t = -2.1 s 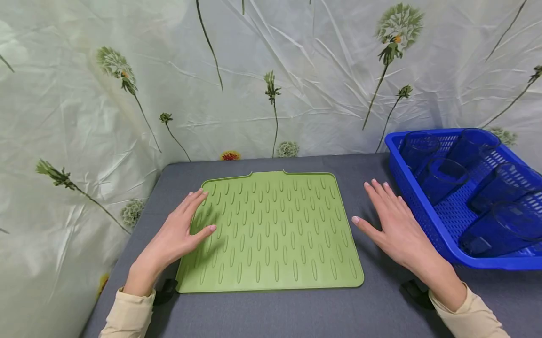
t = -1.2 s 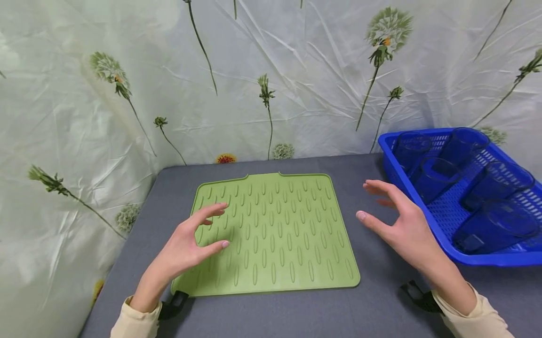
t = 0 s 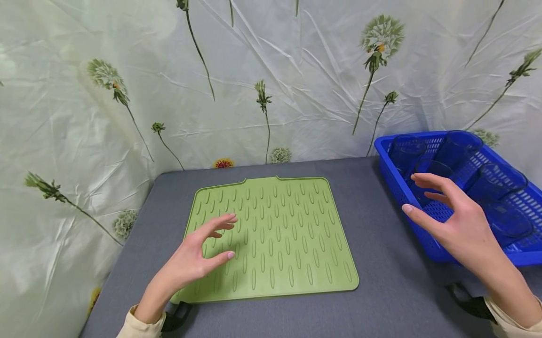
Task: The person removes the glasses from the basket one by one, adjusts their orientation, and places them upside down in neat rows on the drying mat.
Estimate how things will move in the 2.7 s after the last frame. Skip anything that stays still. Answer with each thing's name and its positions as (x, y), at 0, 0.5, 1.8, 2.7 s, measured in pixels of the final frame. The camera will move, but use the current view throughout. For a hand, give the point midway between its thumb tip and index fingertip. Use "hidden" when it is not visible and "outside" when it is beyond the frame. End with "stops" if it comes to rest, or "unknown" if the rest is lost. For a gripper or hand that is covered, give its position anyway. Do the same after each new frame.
smoky blue drinking glass: (501, 225) (501, 225) (501, 225) (483, 226)
right hand: (408, 193) (435, 194) (494, 202) (487, 217)

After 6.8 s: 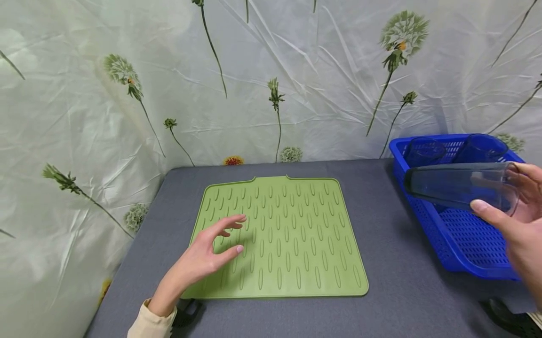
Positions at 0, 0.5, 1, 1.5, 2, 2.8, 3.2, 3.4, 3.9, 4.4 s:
smoky blue drinking glass: (462, 186) (425, 188) (407, 191) (390, 196) (373, 204) (345, 222) (332, 233) (324, 239) (311, 255) (308, 253)
left hand: (240, 234) (241, 229) (238, 223) (243, 227) (251, 229) (267, 241) (273, 245) (277, 249) (289, 264) (286, 263)
right hand: (491, 179) (454, 187) (433, 189) (414, 193) (395, 200) (366, 218) (350, 229) (344, 234) (330, 246) (328, 249)

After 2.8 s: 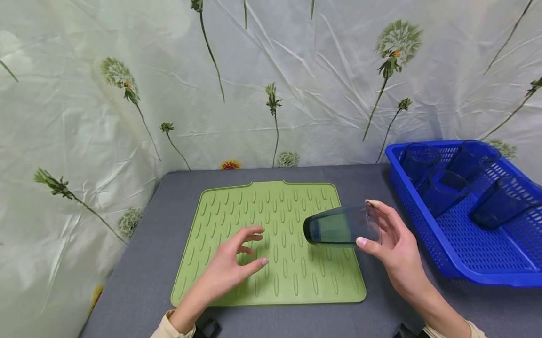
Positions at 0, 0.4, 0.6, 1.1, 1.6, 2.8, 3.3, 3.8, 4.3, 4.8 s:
smoky blue drinking glass: (342, 226) (329, 238) (321, 244) (308, 260) (305, 258) (283, 237) (268, 228) (250, 217) (239, 215) (226, 213)
left hand: (264, 246) (270, 250) (274, 254) (286, 269) (283, 268) (259, 245) (245, 234) (229, 221) (216, 212) (197, 206)
right hand: (364, 222) (348, 234) (341, 239) (328, 251) (325, 255) (324, 251) (326, 249) (331, 245) stops

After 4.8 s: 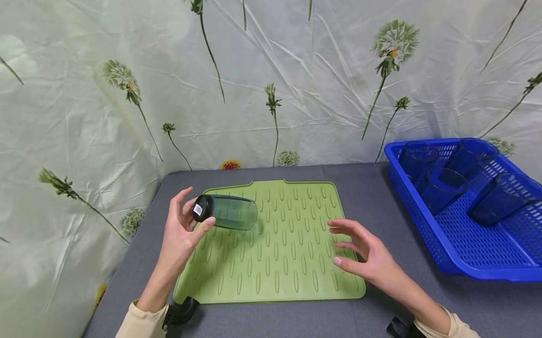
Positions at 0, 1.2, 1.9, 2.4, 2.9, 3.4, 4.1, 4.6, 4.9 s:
smoky blue drinking glass: (226, 211) (213, 205) (213, 193) stops
left hand: (199, 204) (194, 193) (199, 181) (204, 182) (205, 181) (206, 180) (200, 181) (206, 190) (223, 202)

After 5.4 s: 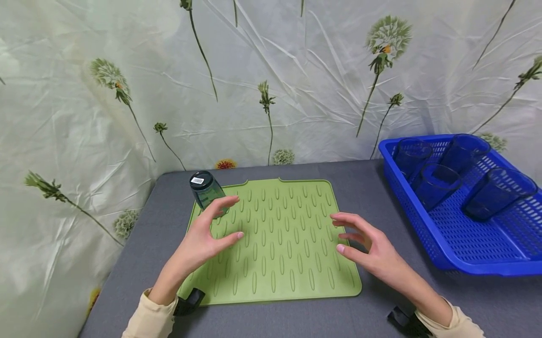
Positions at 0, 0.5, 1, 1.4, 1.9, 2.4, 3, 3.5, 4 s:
left hand: (238, 217) (245, 223) (253, 231) (263, 242) (265, 246) (266, 249) stops
right hand: (334, 233) (335, 231) (342, 226) (351, 222) (362, 217) (392, 201) (434, 185) (464, 168) (475, 164)

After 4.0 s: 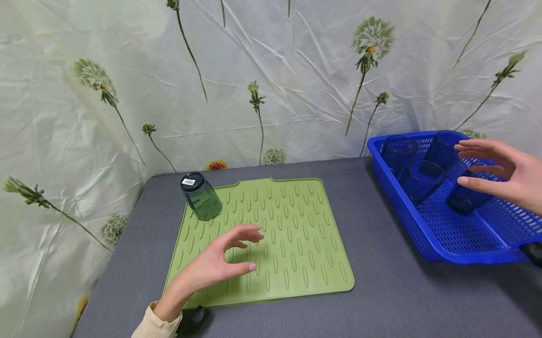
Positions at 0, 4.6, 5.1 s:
left hand: (255, 249) (247, 237) (246, 232)

